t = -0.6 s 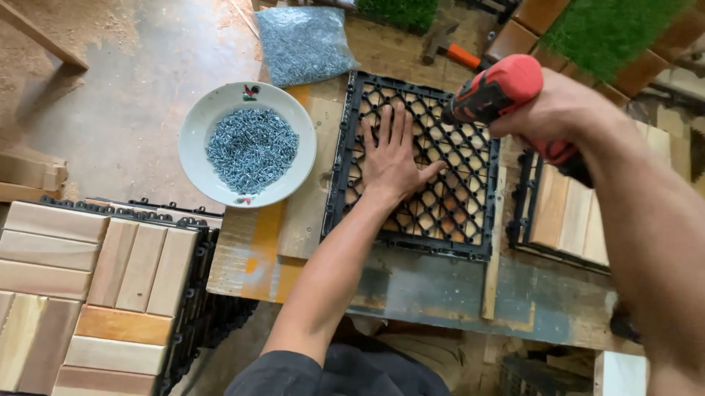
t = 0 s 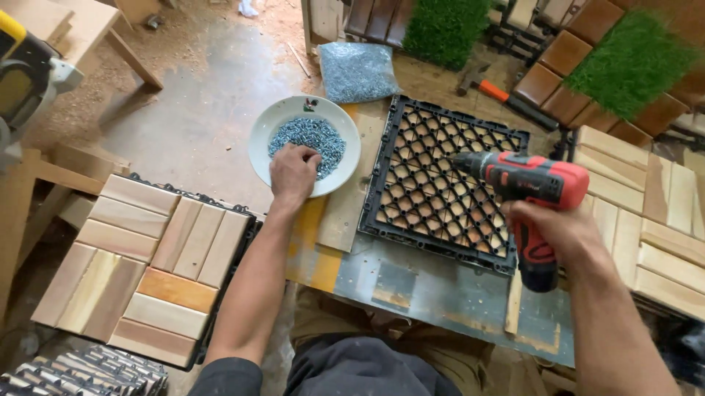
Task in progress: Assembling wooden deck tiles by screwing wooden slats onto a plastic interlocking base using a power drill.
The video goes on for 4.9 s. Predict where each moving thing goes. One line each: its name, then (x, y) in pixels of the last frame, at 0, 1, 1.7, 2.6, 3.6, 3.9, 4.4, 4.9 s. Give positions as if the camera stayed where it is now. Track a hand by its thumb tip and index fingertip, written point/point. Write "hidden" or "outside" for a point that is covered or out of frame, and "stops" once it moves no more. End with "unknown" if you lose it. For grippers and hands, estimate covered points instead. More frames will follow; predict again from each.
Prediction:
red and black cordless drill: (531, 196) (477, 226) (528, 233) (527, 144) (516, 163) (519, 211) (506, 213) (504, 136)
small metal screw: hidden (353, 149) (445, 177) (443, 146) hidden hidden hidden hidden
small metal screw: hidden hidden hidden hidden (427, 147) (433, 155) (425, 166) (423, 144)
left hand: (319, 154)/(318, 156) (348, 145)/(348, 142) (439, 169)/(444, 179) (434, 149)/(434, 150) (420, 143)/(421, 143) (426, 146)/(428, 159) (421, 155)/(430, 167) (436, 183)/(397, 133)
right hand: (508, 209)/(512, 195) (435, 248)/(453, 236) (506, 251)/(518, 195) (504, 167)/(498, 149) (497, 187)/(496, 159) (489, 226)/(500, 219) (491, 236)/(499, 173) (488, 162)/(484, 132)

